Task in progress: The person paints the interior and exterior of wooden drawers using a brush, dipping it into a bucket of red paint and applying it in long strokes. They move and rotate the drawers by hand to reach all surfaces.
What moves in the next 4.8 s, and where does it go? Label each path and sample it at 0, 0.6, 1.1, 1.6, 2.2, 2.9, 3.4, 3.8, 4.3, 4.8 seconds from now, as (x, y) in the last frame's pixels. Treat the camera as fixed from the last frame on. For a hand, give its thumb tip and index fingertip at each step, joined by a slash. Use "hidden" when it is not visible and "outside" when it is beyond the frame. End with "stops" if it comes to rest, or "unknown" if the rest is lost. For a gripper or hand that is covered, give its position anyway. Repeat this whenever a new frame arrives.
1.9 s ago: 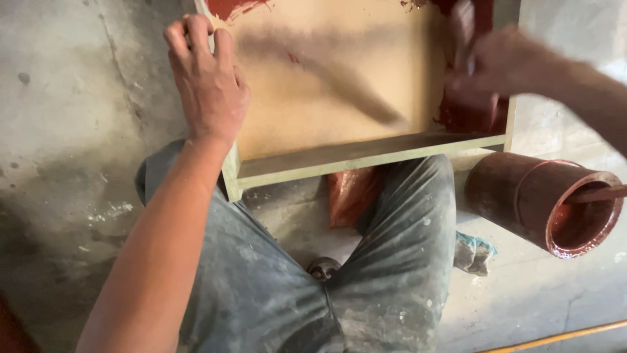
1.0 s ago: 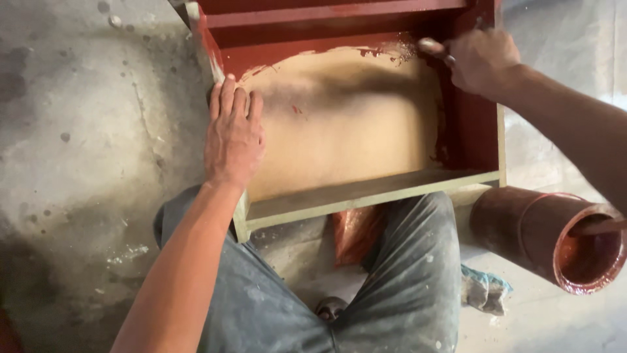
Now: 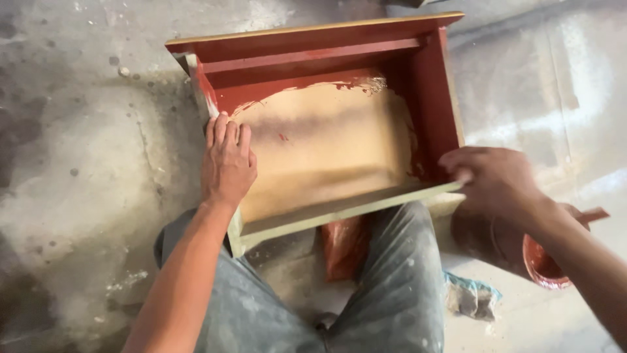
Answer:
partly red-painted wooden drawer: (323, 131) (318, 116) (303, 138) (324, 116) stops
wide paintbrush with wooden handle: (475, 175) (577, 271) (604, 334) (407, 169) (268, 90) (264, 162) (275, 169) (271, 171) (278, 157) (269, 110)
left hand: (248, 151)/(243, 131) (241, 181)/(230, 153) (207, 182)/(177, 156) (205, 173)/(183, 154) (185, 156)/(166, 141) (183, 161)/(167, 146) (165, 165)/(158, 152) (155, 168)/(154, 155) (154, 171)/(159, 155) (151, 174)/(161, 156)
right hand: (452, 180)/(448, 167) (567, 266)/(573, 260) (608, 336)/(608, 328) (413, 170)/(410, 158) (267, 89)/(261, 91) (256, 159)/(255, 166) (265, 167)/(263, 171) (259, 173)/(257, 176) (269, 154)/(266, 163) (277, 102)/(264, 109)

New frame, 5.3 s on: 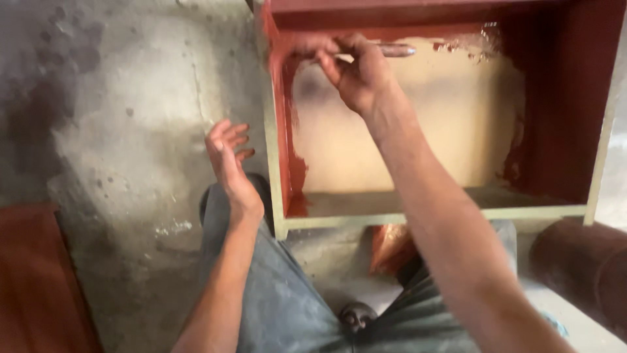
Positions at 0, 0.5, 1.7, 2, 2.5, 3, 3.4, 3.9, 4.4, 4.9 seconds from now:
wide paintbrush with wooden handle: (338, 48) (361, 78) (366, 112) (332, 114) (348, 76) (312, 87) (355, 103) (273, 40) (255, 20) (309, 23)
left hand: (217, 143)/(226, 121) (225, 135)/(230, 114) (186, 133)/(200, 110) (200, 129)/(207, 102) (177, 130)/(197, 101) (171, 128)/(194, 100) (178, 121)/(199, 97) (187, 105)/(205, 95) (185, 106)/(204, 95) (180, 104)/(201, 92)
right hand: (347, 45)/(333, 48) (362, 78)/(349, 78) (363, 111)/(354, 107) (340, 99)/(329, 98) (350, 76)/(336, 73) (308, 82)/(302, 98) (332, 88)/(335, 88) (280, 55)/(261, 28) (266, 29)/(248, 4) (288, 22)/(295, 7)

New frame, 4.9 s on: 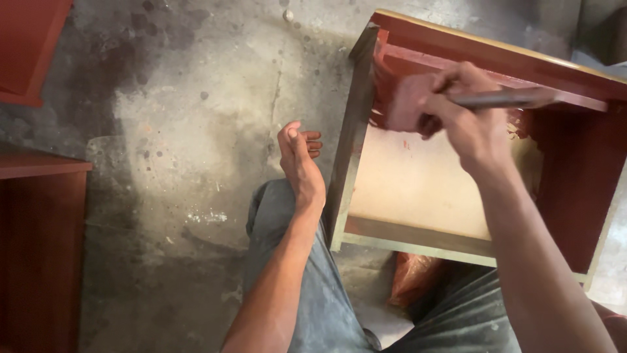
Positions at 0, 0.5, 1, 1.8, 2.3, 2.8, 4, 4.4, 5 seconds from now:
wide paintbrush with wooden handle: (446, 100) (464, 78) (422, 105) (390, 189) (386, 180) (365, 254) (396, 231) (419, 238) (377, 236)
left hand: (292, 131)/(300, 122) (289, 131)/(299, 123) (285, 128)/(295, 119) (282, 137)/(294, 114) (274, 145)/(290, 123) (261, 134)/(279, 115) (284, 135)/(301, 114) (302, 139)/(313, 115) (295, 141)/(309, 115)
right hand: (427, 94)/(438, 86) (441, 86)/(449, 71) (409, 102)/(417, 93) (384, 183)/(390, 176) (383, 179)/(388, 172) (356, 245)/(357, 229) (400, 224)/(391, 222) (417, 230)/(408, 224) (369, 223)/(366, 230)

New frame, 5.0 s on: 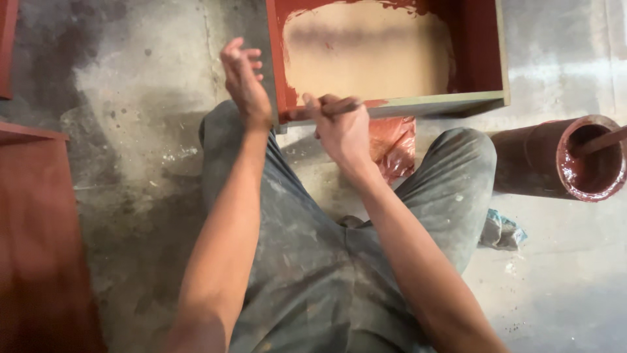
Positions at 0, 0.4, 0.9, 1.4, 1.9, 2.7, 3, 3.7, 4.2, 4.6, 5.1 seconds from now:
wide paintbrush with wooden handle: (323, 110) (452, 98) (358, 136) (441, 126) (516, 119) (515, 124) (473, 122) (508, 137) (559, 136) (607, 175) (621, 212)
left hand: (236, 52)/(246, 38) (259, 63)/(260, 48) (229, 55)/(234, 40) (324, 89)/(322, 71) (328, 89)/(330, 70) (335, 93)/(337, 73) (337, 96)/(338, 77) (341, 99)/(341, 80) (341, 102)/(342, 83) (392, 135)/(396, 113) (396, 135)/(399, 114)
right hand: (311, 97)/(315, 111) (435, 85)/(428, 101) (351, 131)/(340, 139) (436, 122)/(427, 123) (521, 104)/(509, 111) (529, 110)/(522, 119) (476, 110)/(462, 113) (518, 129)/(504, 129) (544, 134)/(547, 119) (592, 166)/(601, 150) (622, 206)/(613, 208)

